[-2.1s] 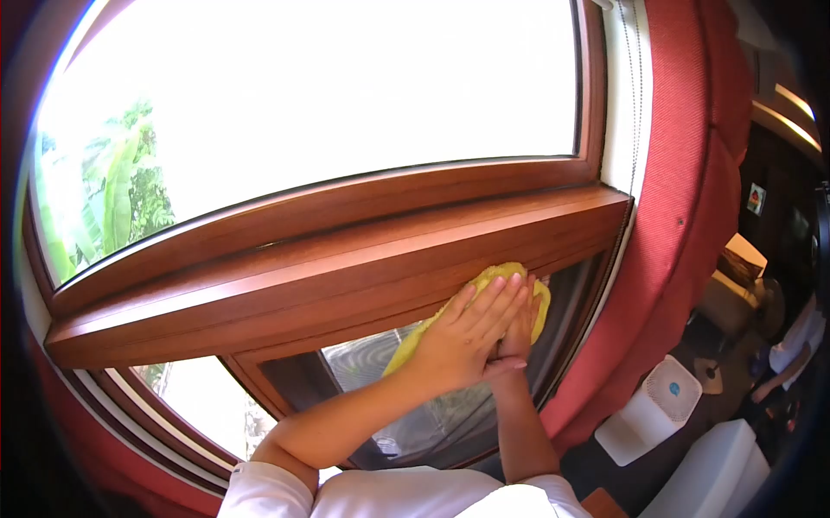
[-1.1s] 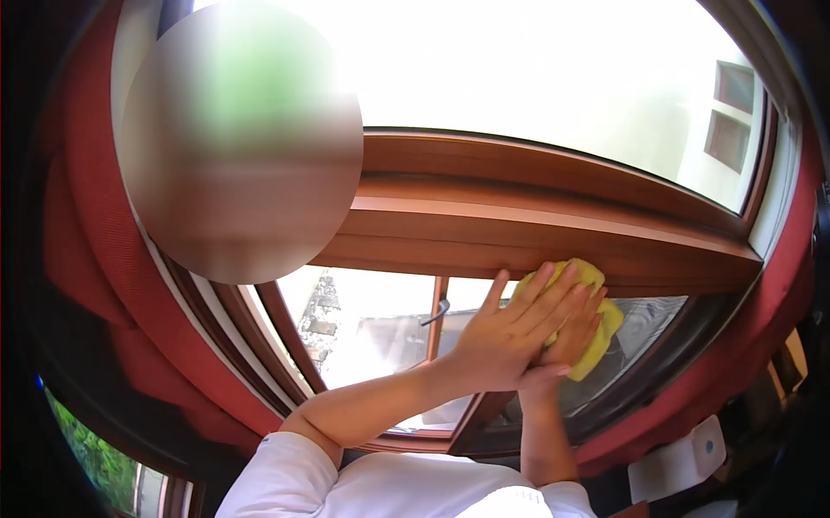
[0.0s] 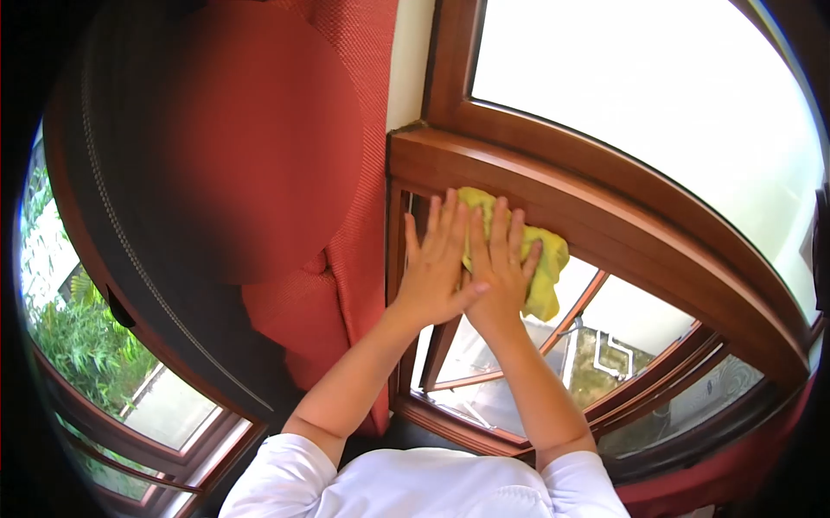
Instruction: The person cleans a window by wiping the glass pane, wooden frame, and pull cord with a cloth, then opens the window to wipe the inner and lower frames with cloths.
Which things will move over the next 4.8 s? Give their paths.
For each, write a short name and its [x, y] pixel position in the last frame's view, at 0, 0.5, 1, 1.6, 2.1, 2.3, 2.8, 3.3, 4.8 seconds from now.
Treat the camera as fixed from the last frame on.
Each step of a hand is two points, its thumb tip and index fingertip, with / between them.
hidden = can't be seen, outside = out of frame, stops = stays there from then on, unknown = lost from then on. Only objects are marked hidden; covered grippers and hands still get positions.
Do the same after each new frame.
yellow cloth: [525, 253] [583, 273] [593, 278] [679, 313] [711, 342] [679, 367] [659, 395] [628, 410] [681, 371]
left hand: [494, 287]/[460, 205] [564, 329]/[549, 243] [565, 329]/[550, 243] [662, 364]/[656, 289] [700, 401]/[710, 337] [664, 417]/[676, 365] [641, 440]/[660, 392] [610, 439]/[628, 403] [654, 384]/[672, 350]
right hand: [466, 256]/[475, 210] [549, 292]/[558, 253] [549, 288]/[559, 250] [649, 331]/[667, 293] [698, 366]/[711, 338] [667, 392]/[681, 368] [645, 413]/[667, 400] [612, 420]/[629, 407] [652, 375]/[672, 361]

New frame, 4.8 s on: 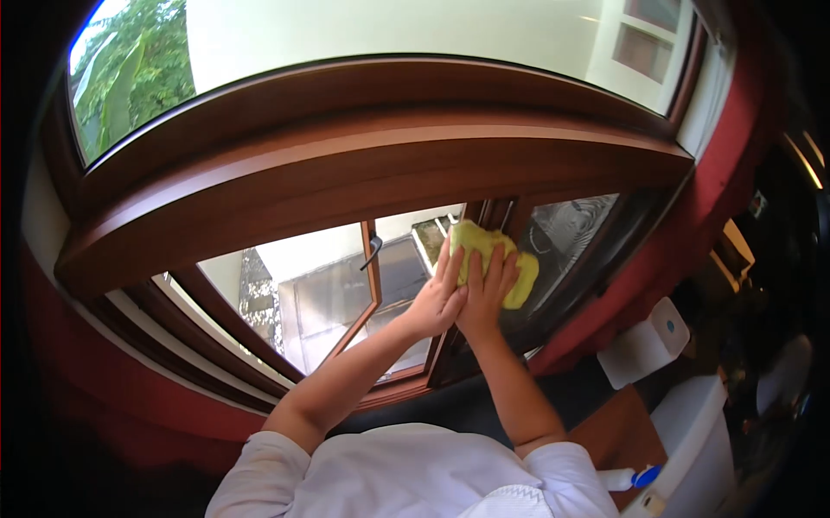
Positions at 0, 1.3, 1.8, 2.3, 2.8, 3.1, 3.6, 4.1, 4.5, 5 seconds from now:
yellow cloth: [490, 256] [464, 322] [482, 258] [461, 310] [481, 280] [459, 315] [483, 234] [460, 313] [492, 235] [473, 276]
left hand: [463, 290]/[459, 243] [449, 337]/[459, 311] [467, 279]/[484, 246] [450, 332]/[466, 305] [464, 301]/[473, 264] [446, 334]/[459, 306] [466, 256]/[468, 202] [453, 332]/[465, 301] [469, 256]/[475, 205] [457, 294]/[464, 259]
right hand: [456, 279]/[469, 253] [447, 328]/[465, 319] [469, 278]/[495, 258] [448, 325]/[473, 309] [460, 295]/[483, 278] [448, 327]/[462, 309] [464, 250]/[495, 222] [447, 328]/[478, 314] [469, 253]/[494, 231] [456, 299]/[474, 279]

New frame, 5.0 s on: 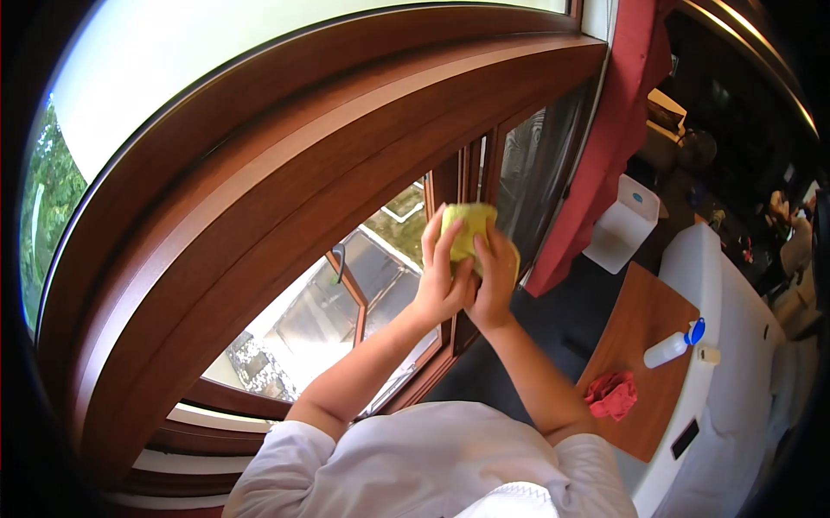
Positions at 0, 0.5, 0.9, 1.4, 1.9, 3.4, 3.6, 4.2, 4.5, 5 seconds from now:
yellow cloth: [472, 233] [474, 214] [472, 261] [457, 287] [450, 282] [450, 239] [463, 275] [511, 261] [508, 226] [531, 184]
left hand: [462, 258]/[457, 221] [458, 241]/[436, 194] [458, 282]/[442, 243] [455, 308]/[439, 276] [444, 299]/[429, 267] [434, 265]/[405, 215] [455, 293]/[440, 260] [513, 318]/[510, 263] [500, 267]/[512, 231] [526, 232]/[523, 183]
right hand: [468, 263]/[478, 235] [454, 242]/[462, 209] [454, 285]/[459, 261] [458, 310]/[452, 293] [447, 304]/[441, 286] [438, 274]/[440, 245] [451, 301]/[457, 280] [494, 296]/[530, 266] [497, 253]/[513, 229] [504, 213]/[522, 182]

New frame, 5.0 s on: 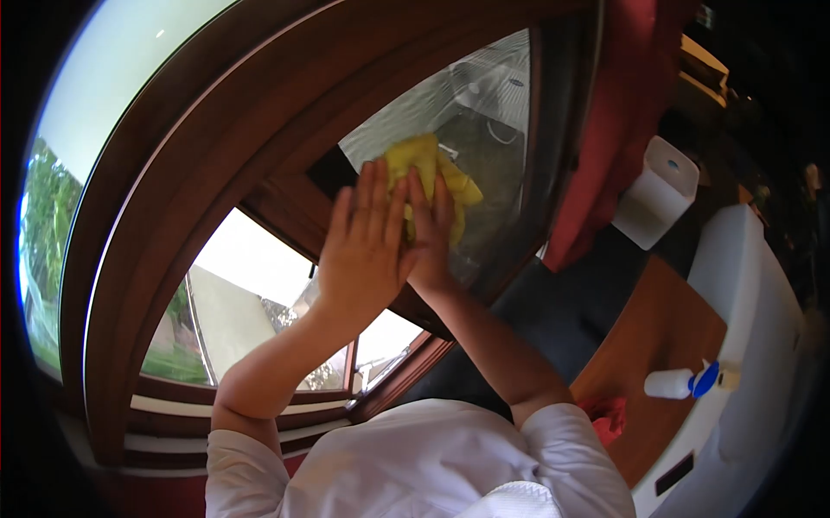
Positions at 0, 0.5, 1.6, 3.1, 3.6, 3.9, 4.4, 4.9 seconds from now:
yellow cloth: [428, 179] [418, 160] [416, 225] [396, 244] [385, 215] [386, 189] [413, 212] [404, 251]
left hand: [419, 251]/[400, 183] [434, 257]/[402, 180] [446, 345]/[427, 278] [390, 327]/[397, 293] [371, 287]/[372, 277] [364, 258]/[380, 240] [394, 282]/[404, 277] [391, 331]/[398, 332]
right hand: [390, 223]/[415, 176] [390, 214]/[413, 161] [430, 246]/[436, 207] [388, 286]/[400, 252] [362, 241]/[399, 190] [368, 214]/[387, 166] [401, 222]/[415, 193] [396, 246]/[411, 200]

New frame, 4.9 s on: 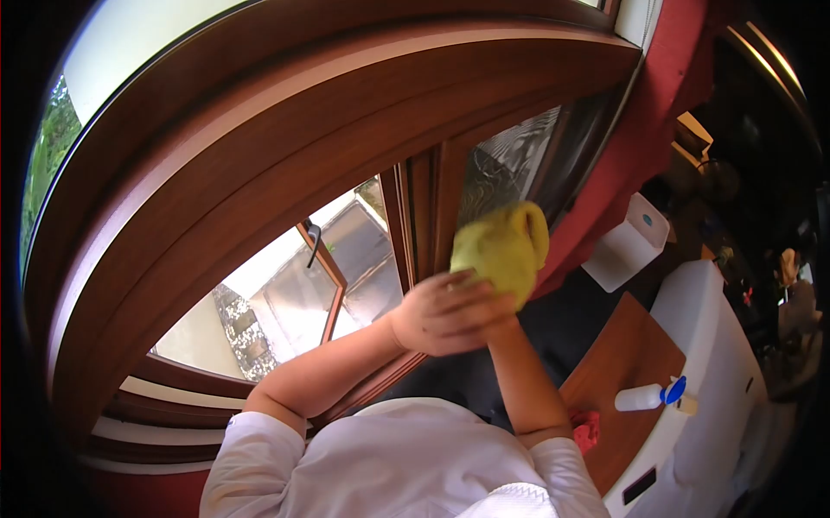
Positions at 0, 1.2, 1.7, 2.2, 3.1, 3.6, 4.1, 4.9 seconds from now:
yellow cloth: [501, 253] [511, 160] [580, 119] [577, 118] [635, 88] [646, 83] [641, 127] [657, 118]
beaded pull cord: hidden hidden [667, 81] [667, 81] [667, 81] [667, 81] [682, 41] [668, 65]
left hand: [483, 320]/[495, 319] [519, 233]/[517, 164] [555, 168]/[573, 112] [555, 180]/[555, 116] [633, 110]/[634, 76] [666, 85]/[651, 57] [663, 74]/[641, 41] [643, 98]/[643, 97]
right hand: [482, 248]/[502, 213] [469, 196]/[473, 168] [549, 124]/[567, 100] [546, 127]/[559, 99] [622, 87]/[624, 77] [635, 79]/[635, 64] [651, 124]/[653, 116] [669, 108]/[670, 99]

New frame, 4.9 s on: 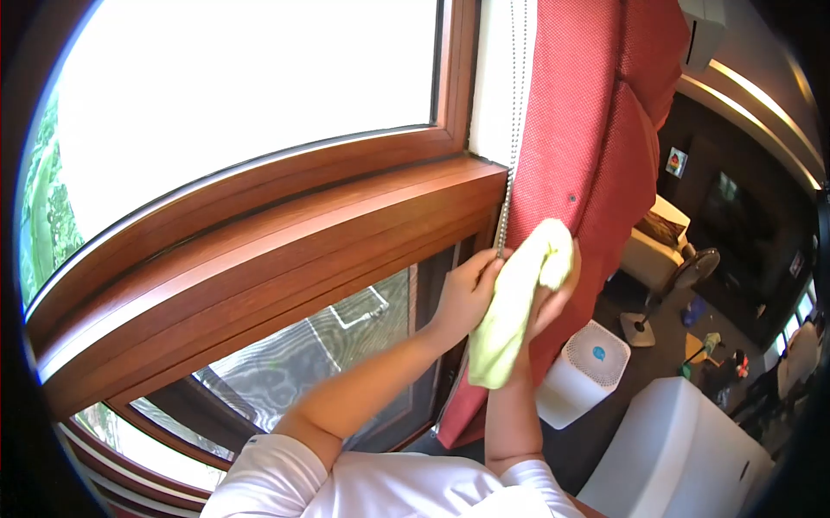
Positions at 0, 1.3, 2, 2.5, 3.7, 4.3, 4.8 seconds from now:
yellow cloth: [519, 298] [343, 473] outside outside outside outside outside
beaded pull cord: [507, 201] [345, 404] [336, 509] outside outside outside outside
left hand: [499, 262]/[507, 257] [328, 451]/[356, 445] outside outside outside outside outside
right hand: [545, 275]/[560, 248] [350, 450]/[377, 440] outside outside outside outside outside

